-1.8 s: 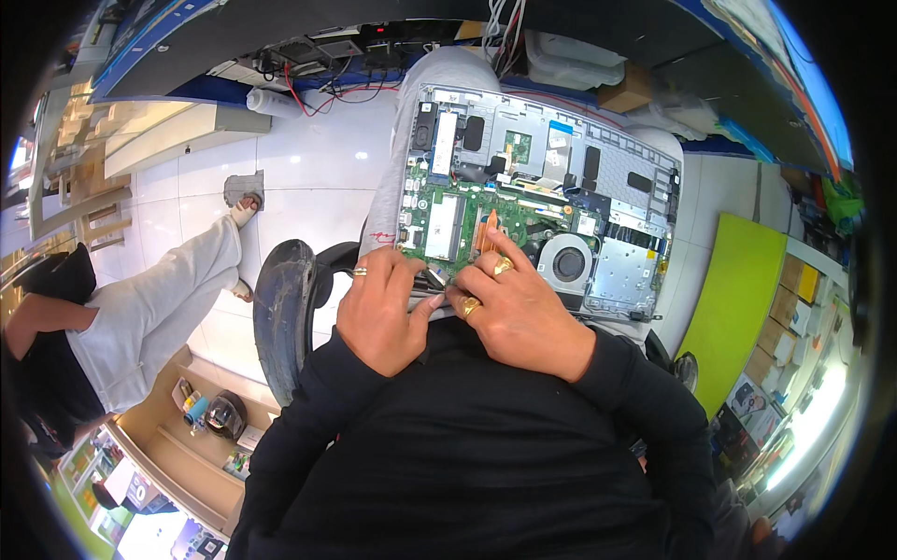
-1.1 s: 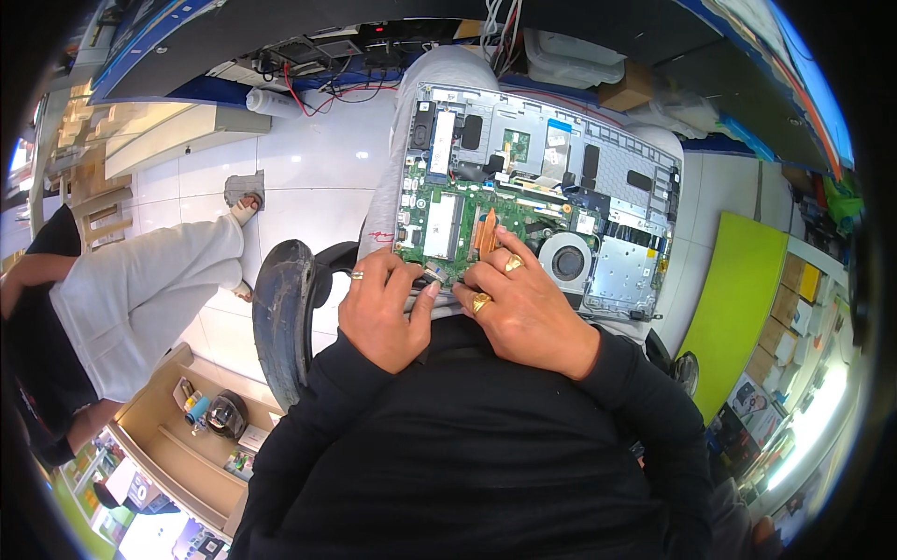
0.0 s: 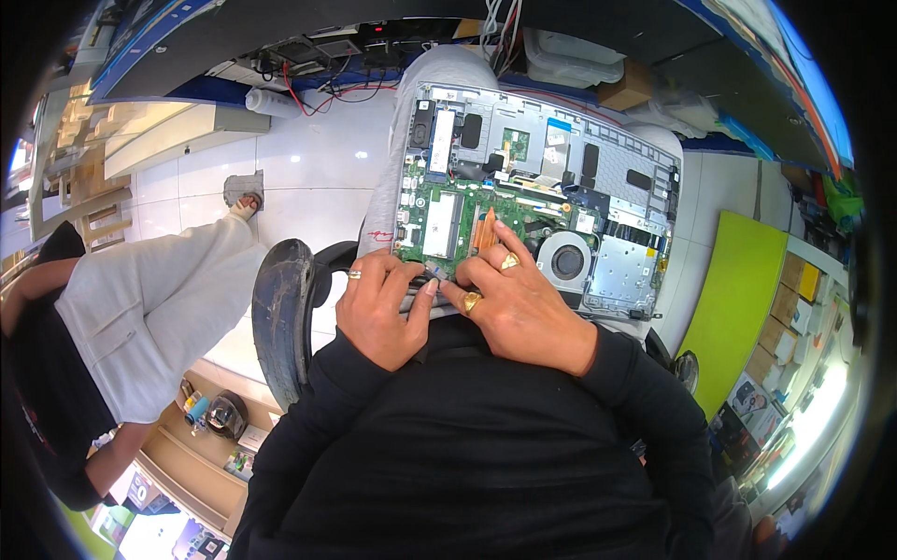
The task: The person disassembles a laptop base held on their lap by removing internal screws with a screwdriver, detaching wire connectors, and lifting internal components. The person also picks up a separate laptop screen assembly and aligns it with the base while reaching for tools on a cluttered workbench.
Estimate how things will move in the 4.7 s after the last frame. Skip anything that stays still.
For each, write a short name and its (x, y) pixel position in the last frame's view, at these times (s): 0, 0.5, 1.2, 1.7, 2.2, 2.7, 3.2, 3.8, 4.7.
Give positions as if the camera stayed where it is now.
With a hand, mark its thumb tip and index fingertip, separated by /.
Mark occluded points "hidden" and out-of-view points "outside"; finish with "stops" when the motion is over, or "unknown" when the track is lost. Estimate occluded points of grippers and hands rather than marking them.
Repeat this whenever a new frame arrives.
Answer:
left hand: (425, 286)/(417, 269) (425, 286)/(418, 270) (405, 273)/(399, 254) (414, 274)/(408, 263) (416, 273)/(414, 264) (420, 276)/(417, 264) (417, 270)/(414, 262) (417, 267)/(410, 253) (417, 237)/(417, 235)
right hand: (474, 312)/(451, 289) (471, 312)/(450, 286) (459, 290)/(459, 279) (459, 292)/(462, 282) (457, 293)/(458, 279) (457, 293)/(458, 280) (455, 294)/(456, 280) (453, 283)/(459, 277) (447, 281)/(449, 271)

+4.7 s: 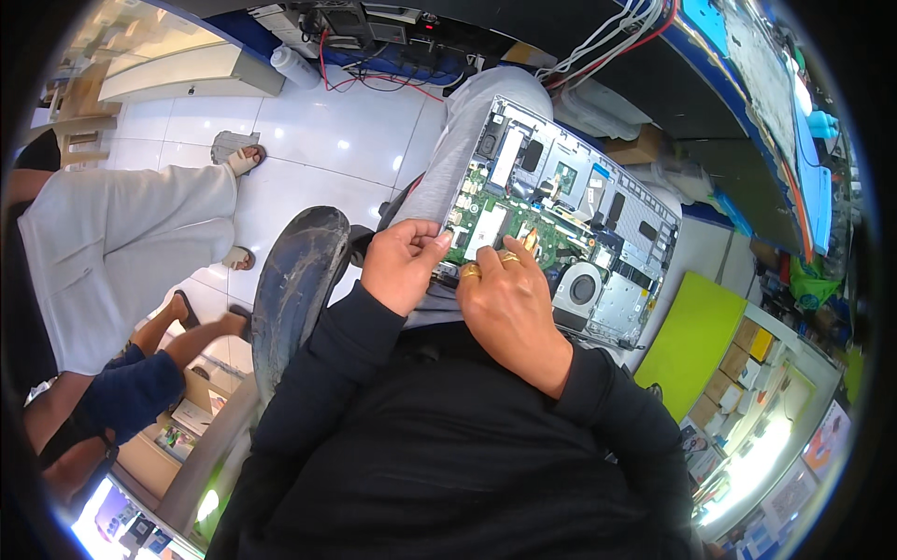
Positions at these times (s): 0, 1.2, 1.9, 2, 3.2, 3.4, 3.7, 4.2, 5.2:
left hand: (448, 238)/(442, 235) (441, 274)/(430, 224) (446, 280)/(428, 228) (439, 281)/(421, 230) (400, 194)/(393, 194) (406, 194)/(396, 197) (403, 200)/(397, 196) (418, 273)/(411, 236) (412, 262)/(408, 236)
right hand: (474, 285)/(476, 276) (481, 297)/(483, 289) (565, 292)/(569, 277) (588, 290)/(593, 276) (617, 338)/(618, 324) (616, 326)/(618, 326) (616, 322)/(623, 323) (623, 328)/(625, 326) (604, 164)/(605, 157)

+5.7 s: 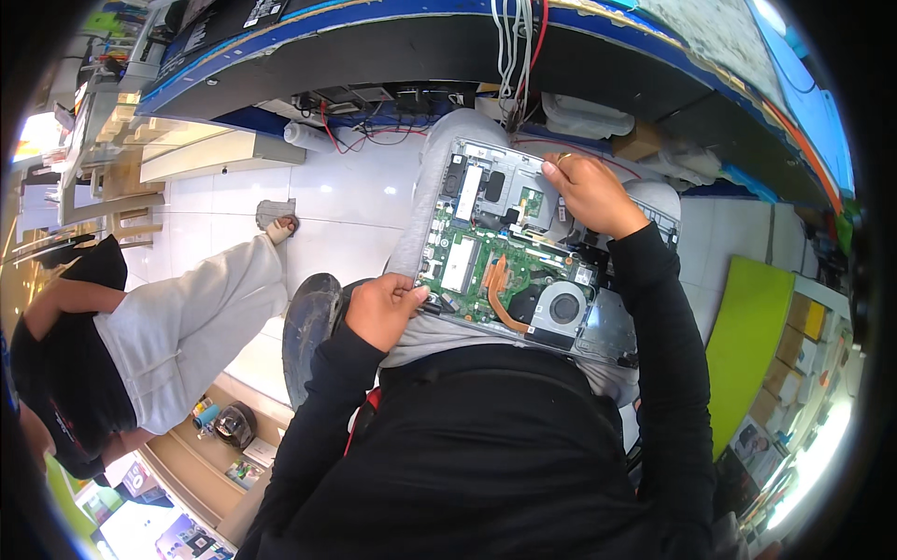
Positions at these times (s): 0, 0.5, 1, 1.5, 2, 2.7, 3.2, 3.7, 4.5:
open laptop base with green motherboard: (549, 248) (551, 248) (551, 249) (539, 258) (545, 261) (557, 258) (537, 260) (531, 256) (538, 260)
left hand: (422, 292)/(414, 290) (422, 300)/(418, 289) (422, 299)/(422, 292) (436, 248)/(422, 215) (476, 165)/(475, 148) (493, 171)/(485, 151) (480, 173)/(477, 150) (474, 170)/(472, 149) (464, 159)/(468, 148)
right hand: (545, 164)/(558, 177) (548, 163)/(552, 170) (547, 161)/(550, 169) (544, 172)/(549, 167) (615, 52)/(619, 47) outside outside unknown

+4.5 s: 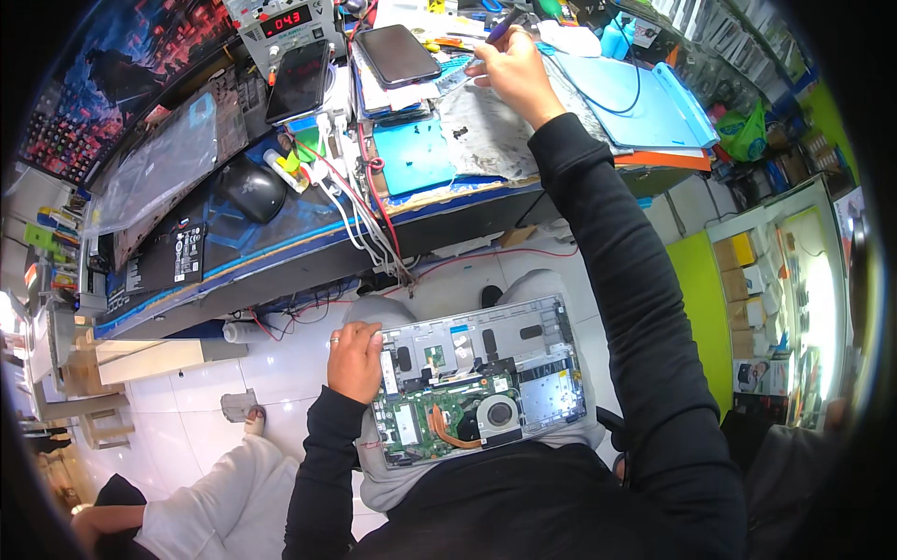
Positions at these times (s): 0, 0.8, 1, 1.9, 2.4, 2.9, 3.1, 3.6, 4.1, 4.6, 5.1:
purple and black screwdriver: (491, 41) (479, 42) (487, 39) (504, 337) (496, 365) (584, 323) (579, 323) (606, 313) (590, 93) (527, 34) (537, 34)
left hand: (378, 340)/(378, 328) (379, 340)/(377, 328) (379, 340)/(378, 328) (441, 380)/(426, 357) (441, 385)/(436, 381) (466, 102)/(453, 98) (438, 60)/(436, 59) (431, 63)/(428, 61) (415, 332)/(413, 305) (366, 352)/(361, 334) (364, 350)/(360, 334)
right hand: (476, 43)/(482, 42) (464, 50)/(474, 48) (469, 49)/(479, 47) (485, 356)/(486, 330) (480, 383)/(473, 370) (570, 331)/(567, 321) (567, 333)/(565, 323) (595, 316)/(593, 306) (574, 91)/(582, 89) (508, 37)/(519, 35) (522, 35)/(531, 34)

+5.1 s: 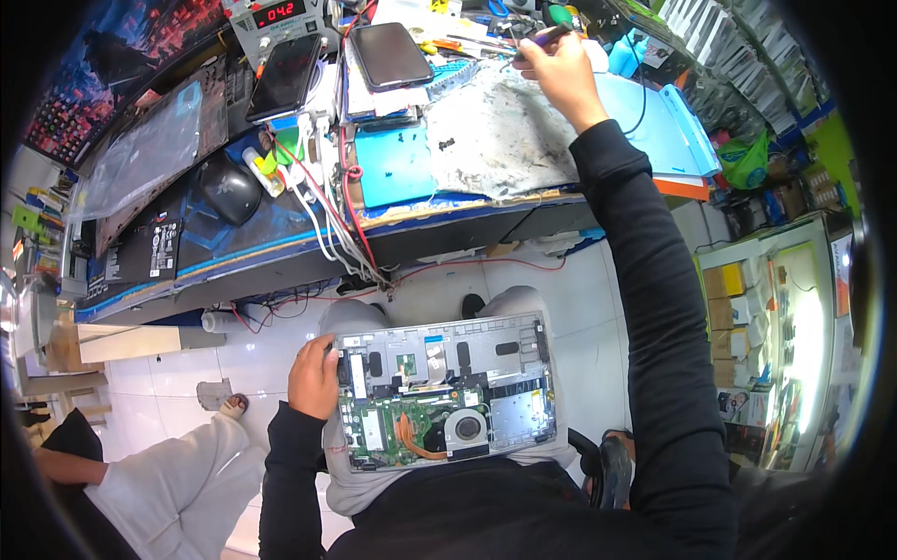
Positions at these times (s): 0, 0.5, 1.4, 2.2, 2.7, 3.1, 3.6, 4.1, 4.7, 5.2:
open laptop base with green motherboard: (443, 389) (398, 413) (405, 416) (420, 395) (422, 391) (424, 388) (427, 386) (428, 384) (429, 381) (437, 389)
purple and black screwdriver: (538, 42) (478, 321) (379, 440) (358, 447) (336, 451) (333, 453) (334, 456) (334, 455) (334, 454) (502, 288)
left hand: (332, 356)/(329, 339) (332, 431)/(323, 412) (359, 462)/(355, 459) (353, 450)/(349, 442) (353, 450)/(354, 442) (352, 451)/(355, 440) (351, 456)/(355, 442) (351, 450)/(355, 441) (354, 451)/(353, 441) (346, 447)/(339, 444)
right hand: (521, 42)/(532, 42) (469, 324)/(471, 301) (369, 451)/(370, 425) (358, 451)/(347, 438) (348, 452)/(315, 437) (348, 457)/(313, 446) (348, 455)/(314, 443) (347, 456)/(314, 444) (350, 455)/(317, 444) (502, 312)/(496, 272)

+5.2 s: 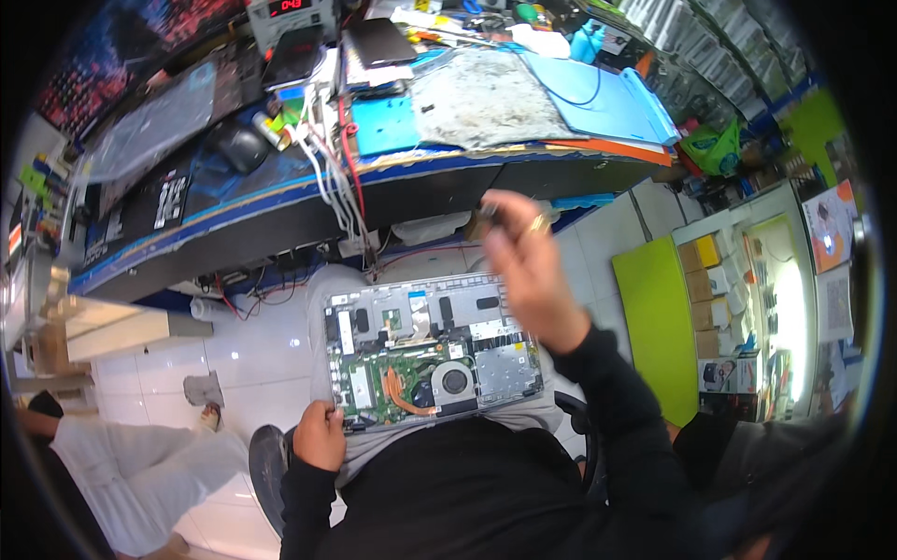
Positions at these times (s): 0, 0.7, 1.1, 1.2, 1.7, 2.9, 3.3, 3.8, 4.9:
purple and black screwdriver: (488, 217) (489, 62) (490, 62) (492, 61) (467, 68) (462, 74) (460, 75) (459, 75) (447, 326)
left hand: (338, 413)/(331, 411) (315, 399)/(308, 397) (305, 392)/(300, 391) (306, 393)/(301, 391) (308, 386)/(303, 384) outside unknown
right hand: (489, 238)/(481, 205) (487, 72)/(492, 68) (494, 71)/(496, 66) (494, 71)/(496, 66) (480, 73)/(477, 71) (474, 79)/(475, 82) (473, 80)/(473, 84) (470, 79)/(473, 84) (446, 322)/(429, 315)

